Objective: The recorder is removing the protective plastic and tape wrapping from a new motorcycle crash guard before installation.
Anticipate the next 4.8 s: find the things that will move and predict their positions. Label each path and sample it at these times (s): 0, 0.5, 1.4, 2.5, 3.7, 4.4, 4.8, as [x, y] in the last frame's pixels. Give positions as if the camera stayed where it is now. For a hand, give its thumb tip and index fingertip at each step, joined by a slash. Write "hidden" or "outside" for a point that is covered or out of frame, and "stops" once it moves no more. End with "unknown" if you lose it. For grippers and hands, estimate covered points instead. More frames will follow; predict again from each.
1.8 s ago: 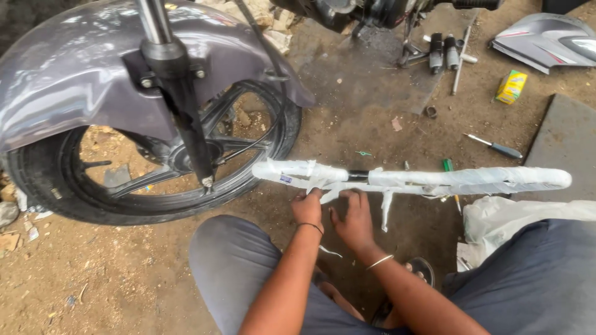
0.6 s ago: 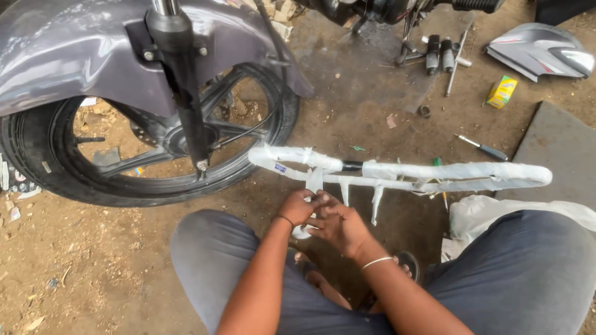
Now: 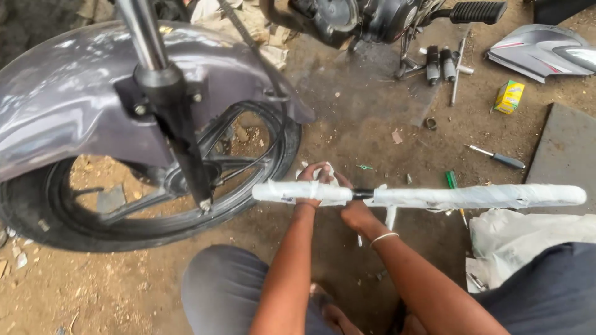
black crash guard in white wrapping: [417, 197] [411, 195] [404, 198] [418, 201] [422, 196] [420, 203] [416, 206]
white plastic wrapping strip: [321, 174] [333, 171] [320, 235] [346, 205] [354, 206] [336, 221] [315, 219]
left hand: [330, 167]/[326, 163] [342, 163]/[335, 157] [322, 208]/[332, 230] [326, 181]/[318, 167] [317, 203]/[311, 197] [318, 219]/[313, 219] [314, 220]/[309, 218]
right hand: [335, 208]/[335, 174] [335, 205]/[347, 171] [318, 244]/[322, 223] [352, 204]/[359, 192] [344, 229]/[340, 211] [343, 219]/[347, 219] [324, 233]/[320, 224]

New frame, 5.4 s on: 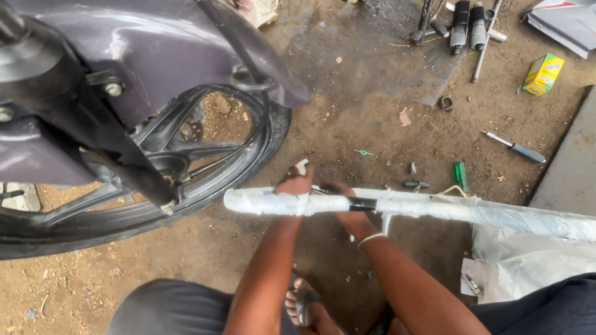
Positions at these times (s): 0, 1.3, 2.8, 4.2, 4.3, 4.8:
black crash guard in white wrapping: [428, 207] [416, 190] outside stops
white plastic wrapping strip: [301, 168] [335, 232] [363, 305] [337, 315] [333, 311] [345, 298]
left hand: [303, 174]/[303, 167] [288, 193]/[282, 190] outside/[390, 318] [341, 333]/[336, 311] [336, 319]/[326, 311] [335, 306]/[315, 288]
right hand: [328, 193]/[322, 183] [351, 242]/[353, 236] [380, 274]/[369, 265] [368, 310]/[358, 292] outside/[360, 295] [346, 296]/[343, 286]

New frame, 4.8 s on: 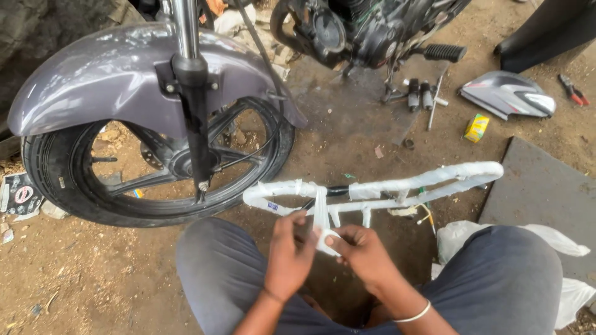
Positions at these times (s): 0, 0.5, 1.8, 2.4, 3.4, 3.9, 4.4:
black crash guard in white wrapping: [376, 194] [376, 194] [391, 194] [382, 184] [377, 189] [380, 220] [381, 209]
white plastic wrapping strip: [326, 238] [326, 229] [319, 204] [324, 201] [328, 203] hidden hidden
left hand: [320, 234]/[307, 227] [321, 224]/[312, 229] [313, 202]/[311, 213] [311, 211]/[317, 194] [324, 197]/[316, 198] unknown
right hand: [327, 239]/[324, 239] [328, 246]/[333, 221] [318, 213]/[316, 204] [321, 197]/[320, 206] [317, 197]/[319, 194] [304, 219]/[305, 218] [320, 195]/[319, 190]

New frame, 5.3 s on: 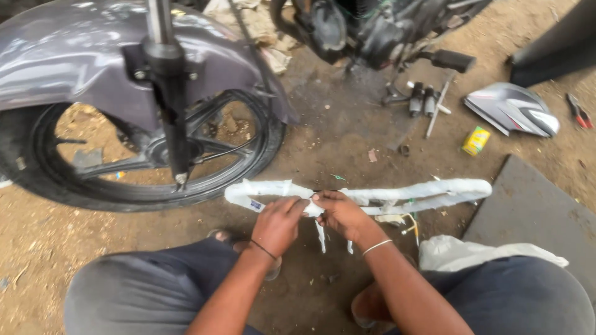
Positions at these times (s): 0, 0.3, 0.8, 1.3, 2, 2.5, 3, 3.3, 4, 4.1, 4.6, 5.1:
white plastic wrapping strip: [312, 207] [313, 193] [317, 192] [306, 187] [293, 200] [308, 221] [319, 221] [307, 224] [295, 218] [298, 211] [297, 197] [292, 182]
left hand: [296, 217]/[305, 201] [308, 195]/[307, 184] [304, 199]/[315, 179] [308, 171]/[297, 178] [299, 215]/[292, 206] [314, 222]/[314, 221] [307, 207]/[305, 211] [306, 234]/[296, 210] [294, 206]/[285, 206] [294, 197]/[283, 201] [290, 202]/[284, 197] [294, 186]/[282, 168]
right hand: [314, 198]/[313, 201] [311, 203]/[315, 186] [317, 182]/[311, 182] [308, 189]/[309, 172] [298, 195]/[293, 193] [311, 199]/[306, 188] [325, 237]/[316, 210] [315, 222]/[309, 223] [296, 228]/[297, 207] [292, 223]/[295, 204] [304, 190]/[301, 195] [303, 184]/[299, 183]

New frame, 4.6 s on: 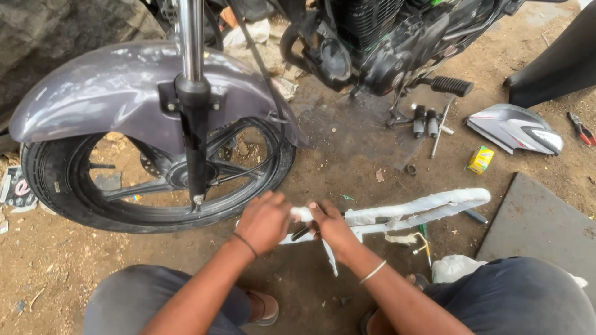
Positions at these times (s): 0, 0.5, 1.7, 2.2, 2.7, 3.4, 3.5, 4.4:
black crash guard in white wrapping: [367, 221] [368, 217] [378, 215] [378, 216] [378, 219] [376, 218] [376, 216] [385, 217]
white plastic wrapping strip: [301, 214] [296, 199] [297, 200] [291, 205] [292, 207] [287, 192] stops
left hand: [295, 219]/[289, 214] [299, 204]/[287, 186] [301, 176]/[289, 177] [297, 218]/[294, 200] [304, 191]/[303, 188] [280, 187]/[275, 186] [278, 183]/[274, 190] [278, 197]/[274, 185]
right hand: [308, 207]/[306, 212] [307, 201]/[303, 201] [298, 190]/[294, 190] [302, 197]/[301, 192] [300, 209]/[301, 201] [287, 187]/[285, 174] [282, 199]/[279, 176] [278, 182]/[277, 190]

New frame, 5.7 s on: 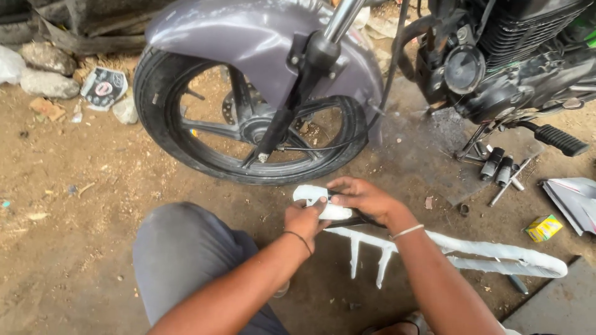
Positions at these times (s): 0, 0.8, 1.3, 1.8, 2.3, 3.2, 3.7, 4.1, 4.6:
black crash guard in white wrapping: [432, 246] [434, 237] [433, 235] [438, 237] [429, 233] [440, 241] [432, 240] [431, 241] [424, 238]
white plastic wrapping strip: [331, 209] [329, 176] [321, 180] [332, 185] [318, 178] [323, 192] [310, 217] [313, 216] [307, 217]
left hand: [323, 197]/[319, 199] [323, 188]/[321, 157] [316, 169]/[318, 178] [322, 198]/[321, 176] [314, 164]/[314, 177] [318, 205]/[315, 189] [312, 213]/[313, 209] [315, 205]/[320, 188] [321, 230]/[305, 211]
right hand: [332, 206]/[323, 195] [332, 153]/[327, 159] [313, 194]/[313, 164] [330, 174]/[330, 172] [313, 194]/[310, 161] [326, 189]/[320, 189] [320, 215]/[331, 205] [319, 209]/[317, 210] [313, 225]/[314, 222]

